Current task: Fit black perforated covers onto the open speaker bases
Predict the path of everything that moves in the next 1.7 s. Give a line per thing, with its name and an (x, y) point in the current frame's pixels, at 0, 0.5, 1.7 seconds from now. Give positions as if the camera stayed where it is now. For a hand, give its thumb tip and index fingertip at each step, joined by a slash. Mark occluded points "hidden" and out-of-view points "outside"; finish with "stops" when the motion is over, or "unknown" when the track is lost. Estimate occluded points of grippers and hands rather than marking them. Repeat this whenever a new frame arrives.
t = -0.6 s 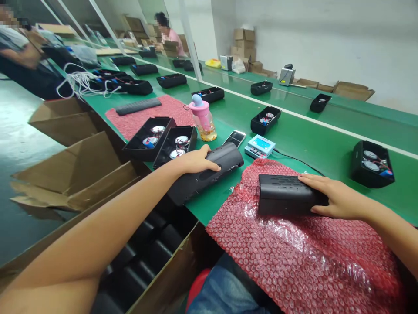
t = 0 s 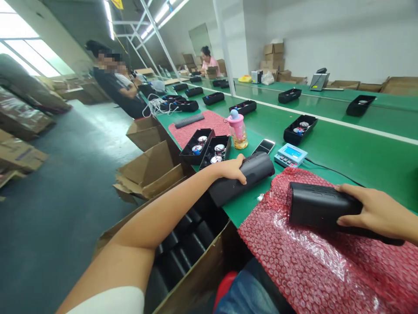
right hand: (339, 215)/(334, 194) (335, 217)/(333, 198) (328, 208)/(332, 194)

